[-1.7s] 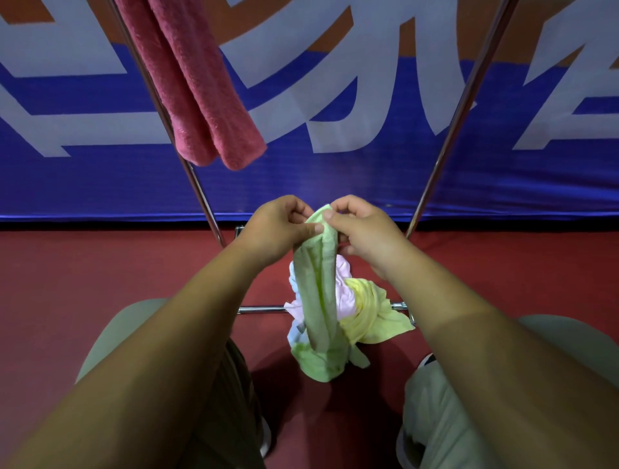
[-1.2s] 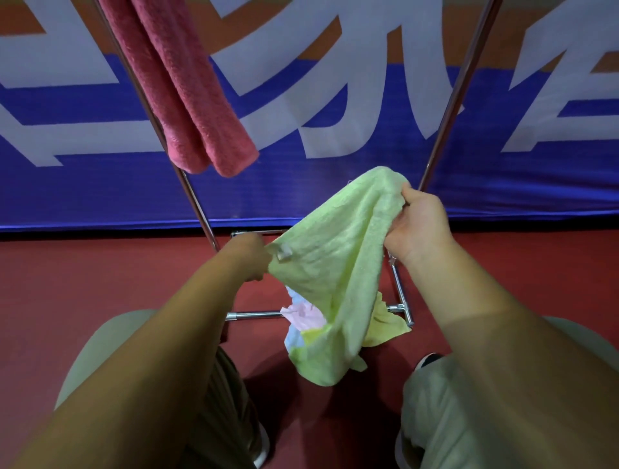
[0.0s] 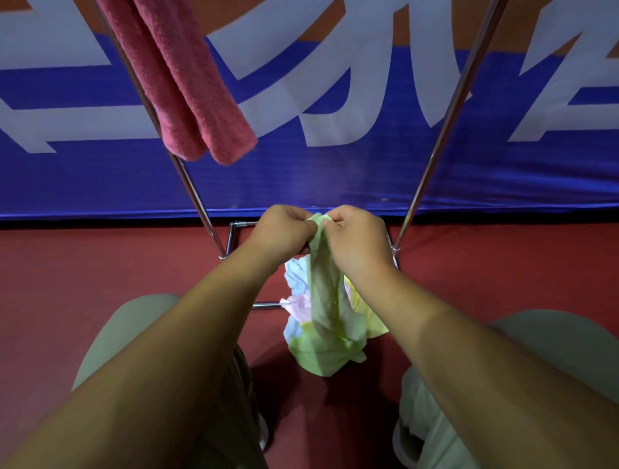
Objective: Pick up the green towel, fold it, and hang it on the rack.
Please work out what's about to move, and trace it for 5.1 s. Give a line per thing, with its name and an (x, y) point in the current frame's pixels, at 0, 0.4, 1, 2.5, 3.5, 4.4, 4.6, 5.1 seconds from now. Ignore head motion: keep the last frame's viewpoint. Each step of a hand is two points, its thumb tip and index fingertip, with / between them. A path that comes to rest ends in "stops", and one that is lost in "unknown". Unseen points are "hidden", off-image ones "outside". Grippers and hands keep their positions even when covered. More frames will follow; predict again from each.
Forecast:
light green towel: (327, 298) (326, 298) (325, 294) (319, 266) (339, 180) (317, 184) (313, 178) (322, 202)
left hand: (310, 232)/(315, 240) (307, 242)/(327, 230) (316, 219)/(326, 223) (273, 153)/(285, 153) outside outside outside outside
right hand: (329, 218)/(325, 222) (333, 227)/(318, 218) (317, 209)/(334, 197) (355, 194)/(374, 181) outside outside outside outside

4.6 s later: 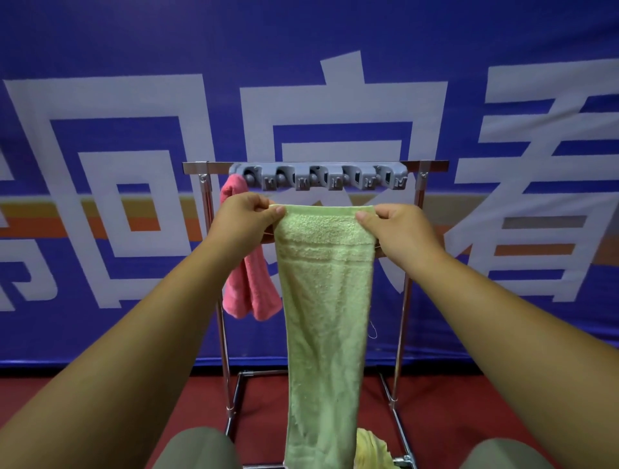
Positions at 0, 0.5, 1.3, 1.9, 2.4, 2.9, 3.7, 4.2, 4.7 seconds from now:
light green towel: (326, 331) (330, 342) (333, 355) (336, 345) (339, 371) (339, 353) (344, 344) (335, 380) (329, 385)
left hand: (280, 208)/(280, 213) (298, 235)/(297, 243) (324, 254)/(331, 248) (329, 278)/(342, 256) (340, 261)/(341, 263) (323, 254)/(327, 261) (345, 312)/(347, 321) (343, 339)/(349, 354) (305, 338)/(313, 338)
right hand: (356, 211)/(359, 226) (354, 238)/(353, 243) (341, 247)/(329, 259) (346, 258)/(334, 245) (337, 269)/(335, 260) (350, 274)/(341, 272) (356, 259)/(347, 259) (367, 305)/(350, 314) (339, 344)/(319, 367)

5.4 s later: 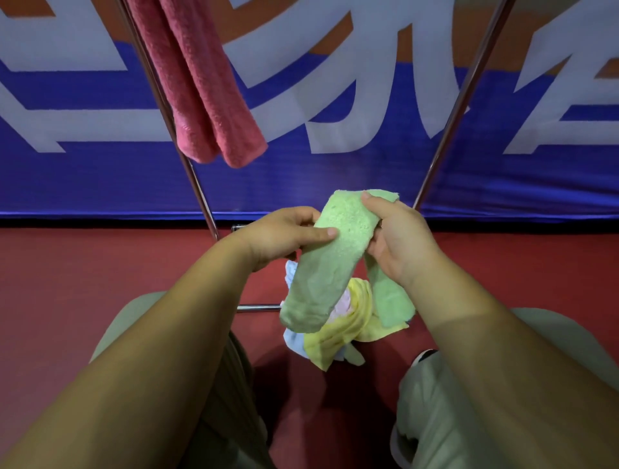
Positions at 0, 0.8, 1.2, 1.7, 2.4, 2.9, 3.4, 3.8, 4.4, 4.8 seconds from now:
light green towel: (343, 240) (339, 247) (352, 216) (344, 189) (334, 199) (309, 109) (313, 92) (312, 14) (275, 12) (231, 61)
left hand: (340, 233)/(327, 238) (331, 251)/(351, 227) (318, 233)/(311, 225) (341, 230)/(336, 222) (319, 188)/(346, 163) (226, 29)/(236, 12) outside outside outside outside
right hand: (360, 200)/(357, 199) (362, 200)/(366, 183) (362, 202)/(371, 185) (374, 178)/(368, 159) (348, 220)/(364, 201) (356, 31)/(350, 53) outside outside outside outside

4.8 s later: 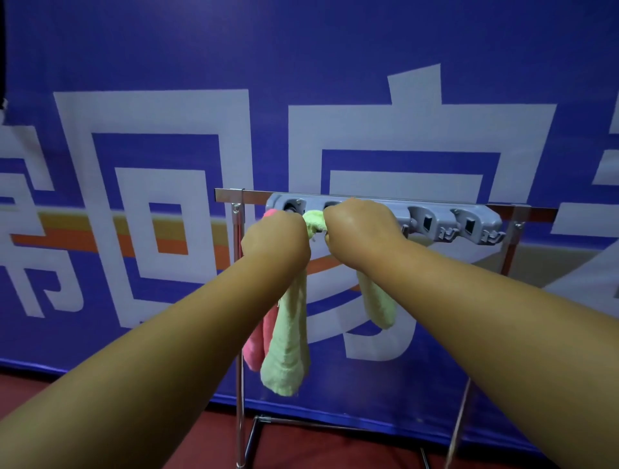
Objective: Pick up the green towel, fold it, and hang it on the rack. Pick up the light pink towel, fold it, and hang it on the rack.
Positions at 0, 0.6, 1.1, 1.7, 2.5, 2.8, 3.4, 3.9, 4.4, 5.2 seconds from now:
light green towel: (295, 295) (317, 302) (311, 290) (310, 288) (318, 342) stops
left hand: (291, 245)/(287, 223) (306, 259)/(302, 278) (298, 330)/(302, 336) (317, 353)/(298, 345) outside outside outside outside (348, 411)/(358, 398) (333, 421)/(349, 417)
right hand: (346, 230)/(343, 232) (337, 245)/(336, 245) (329, 338)/(331, 340) (328, 385)/(329, 368) outside outside outside outside (395, 405)/(385, 409) (376, 462)/(380, 461)

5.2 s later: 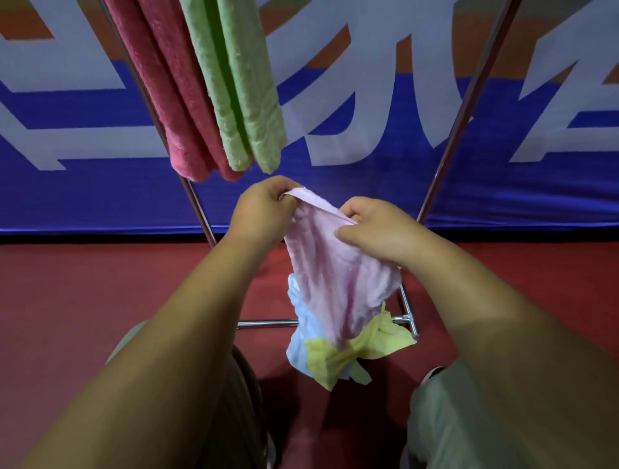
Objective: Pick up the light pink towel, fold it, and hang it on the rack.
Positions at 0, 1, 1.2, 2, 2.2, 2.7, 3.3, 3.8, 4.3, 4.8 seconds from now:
light pink towel: (339, 271) (318, 278) (326, 288) (326, 309) (325, 310) (326, 312) (330, 304) (329, 311) (332, 306) (333, 306)
left hand: (287, 202)/(305, 197) (274, 202)/(273, 212) (278, 201)/(259, 220) (313, 247)/(332, 224) (316, 245)/(332, 222) (327, 230)/(330, 206) (320, 230)/(320, 208) (330, 235)/(320, 225) (326, 214)/(325, 217) (329, 221)/(328, 214)
right hand: (336, 230)/(340, 230) (386, 167)/(375, 175) (383, 174)/(381, 190) (330, 245)/(320, 248) (329, 244)/(316, 239) (342, 249)/(320, 235) (320, 215)/(332, 219) (332, 220)/(335, 231) (343, 217)/(339, 220) (332, 212)/(330, 222)

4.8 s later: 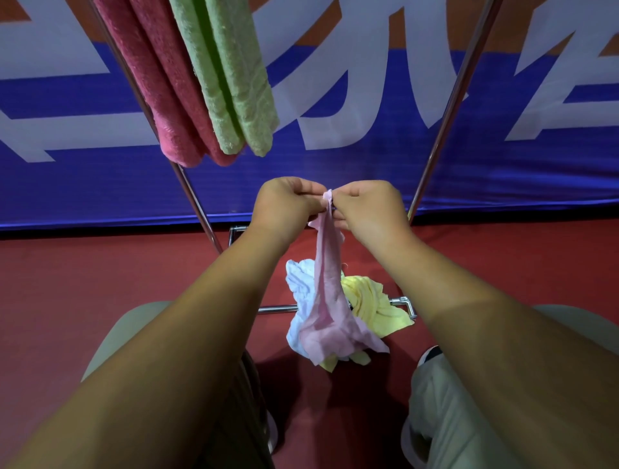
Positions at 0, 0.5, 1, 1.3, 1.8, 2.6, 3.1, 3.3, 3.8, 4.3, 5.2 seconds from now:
light pink towel: (330, 288) (328, 290) (333, 281) (324, 277) (298, 229) (296, 175) (333, 209) (327, 225) (314, 191) (302, 243) (300, 251)
left hand: (324, 203)/(323, 196) (320, 197)/(320, 195) (302, 185)/(319, 181) (301, 191)/(321, 180) (266, 126)/(270, 111) outside outside outside outside (158, 73)/(181, 48) (200, 91)/(191, 75)
right hand: (327, 193)/(324, 203) (344, 216)/(321, 205) (338, 225)/(335, 217) (334, 229)/(315, 209) (317, 185)/(329, 192) (380, 16)/(357, 12) outside outside outside (366, 23)/(352, 43) (361, 67)/(346, 86)

